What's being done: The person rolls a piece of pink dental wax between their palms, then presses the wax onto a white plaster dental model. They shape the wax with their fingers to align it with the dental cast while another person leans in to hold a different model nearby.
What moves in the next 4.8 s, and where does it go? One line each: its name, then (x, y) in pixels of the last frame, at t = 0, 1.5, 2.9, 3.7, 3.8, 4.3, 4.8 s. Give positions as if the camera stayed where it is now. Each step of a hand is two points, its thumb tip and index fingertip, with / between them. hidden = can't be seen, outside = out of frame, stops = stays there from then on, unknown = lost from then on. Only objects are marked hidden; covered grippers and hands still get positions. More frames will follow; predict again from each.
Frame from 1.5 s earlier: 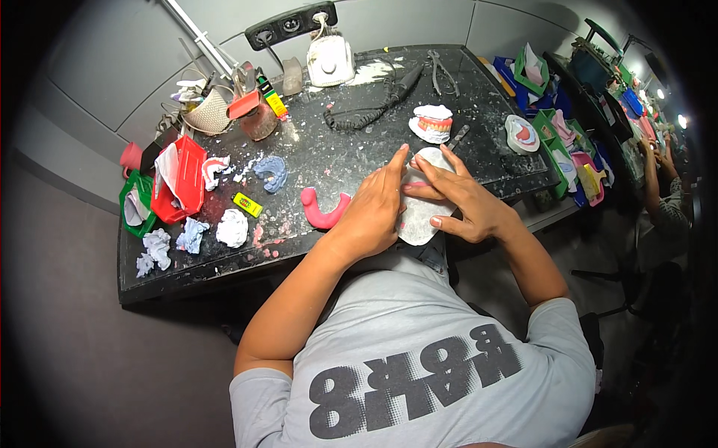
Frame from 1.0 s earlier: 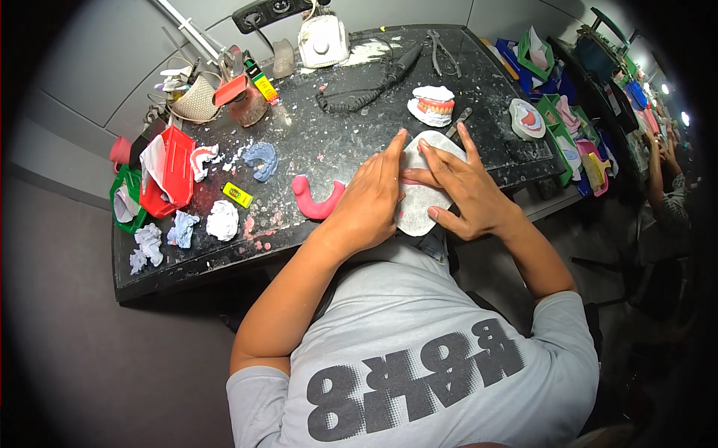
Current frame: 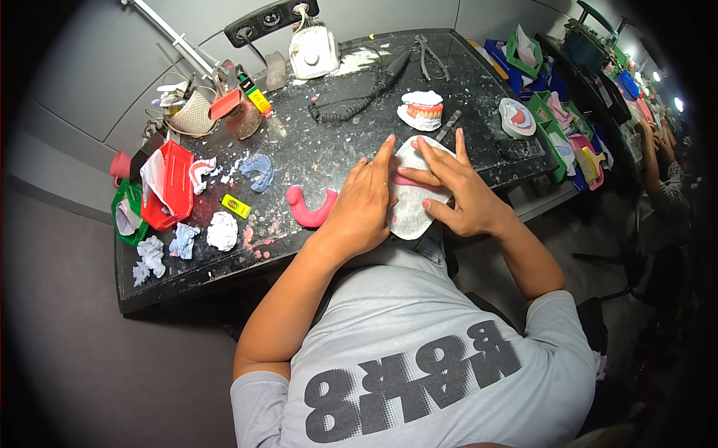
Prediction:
left hand: (390, 200)/(391, 138) (409, 189)/(407, 175) (401, 183)/(407, 175) (393, 182)/(396, 174) (392, 182)/(397, 173) (400, 192)/(411, 163) (402, 177)/(412, 166)
right hand: (429, 204)/(420, 143) (423, 190)/(421, 175) (432, 191)/(432, 177) (434, 189)/(434, 177) (434, 189)/(434, 177) (427, 186)/(430, 175) (432, 180)/(435, 170)

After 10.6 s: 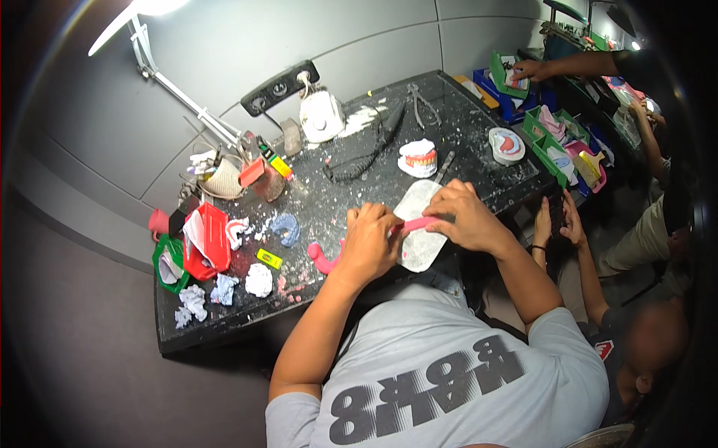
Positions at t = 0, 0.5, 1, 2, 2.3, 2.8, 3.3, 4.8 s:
pink wax strip: (415, 224) (418, 225) (422, 216) (450, 196) (430, 204) (403, 217) (394, 226) (389, 223)
left hand: (406, 233)/(400, 226) (405, 236)/(399, 225) (413, 228)/(406, 219) (359, 239)/(361, 233) (375, 247)/(375, 241) (391, 233)/(414, 235) (372, 241)/(404, 252) (376, 247)/(372, 230)
right hand: (428, 231)/(426, 218) (434, 230)/(434, 217) (429, 214)/(430, 202) (447, 178)/(440, 177) (423, 183)/(417, 186) (405, 200)/(401, 193) (400, 221)/(385, 203) (387, 232)/(395, 211)

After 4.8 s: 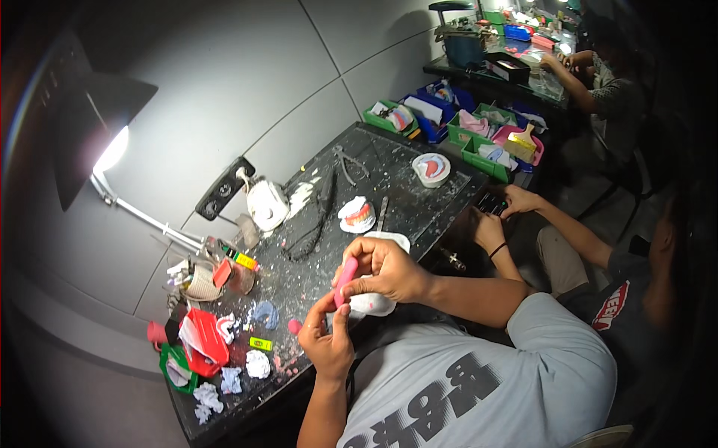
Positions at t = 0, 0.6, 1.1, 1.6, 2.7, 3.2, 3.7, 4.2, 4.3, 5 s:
pink wax strip: (346, 282) (342, 287) (350, 282) (371, 252) (375, 272) (345, 307) (345, 306) (348, 306) (348, 307) (342, 313)
left hand: (344, 306)/(336, 293) (338, 309)/(330, 295) (346, 312)/(342, 297) (332, 349)/(310, 325) (270, 327)/(292, 302) (264, 328)/(304, 309) (319, 322)/(305, 300) (334, 322)/(308, 299) (334, 322)/(308, 300) (329, 328)/(298, 308)
right hand: (344, 291)/(346, 272) (344, 293)/(346, 273) (350, 287)/(347, 263) (370, 250)/(359, 232) (366, 268)/(355, 265) (337, 316)/(329, 311) (339, 314)/(339, 310) (339, 321)/(342, 310) stops

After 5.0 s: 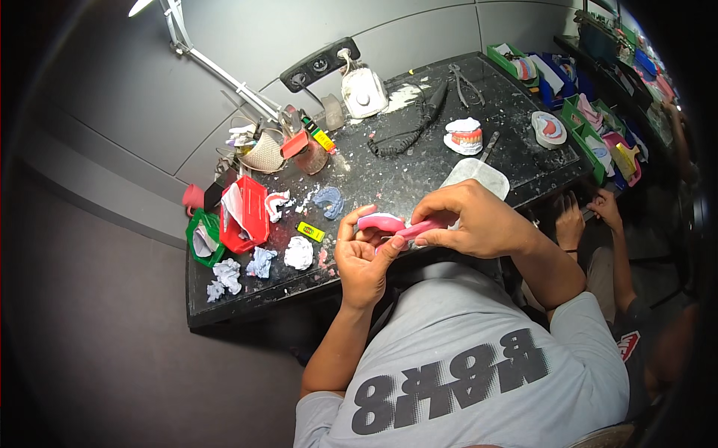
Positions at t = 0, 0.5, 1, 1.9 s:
pink wax strip: (422, 227) (414, 231) (415, 239) (412, 241)
horseshoe dental cast covered in pink wax: (385, 224) (379, 255) (382, 267) (379, 272)
left hand: (400, 239)/(372, 205) (402, 257)/(360, 246) (401, 262)/(366, 264) (398, 265)/(360, 274)

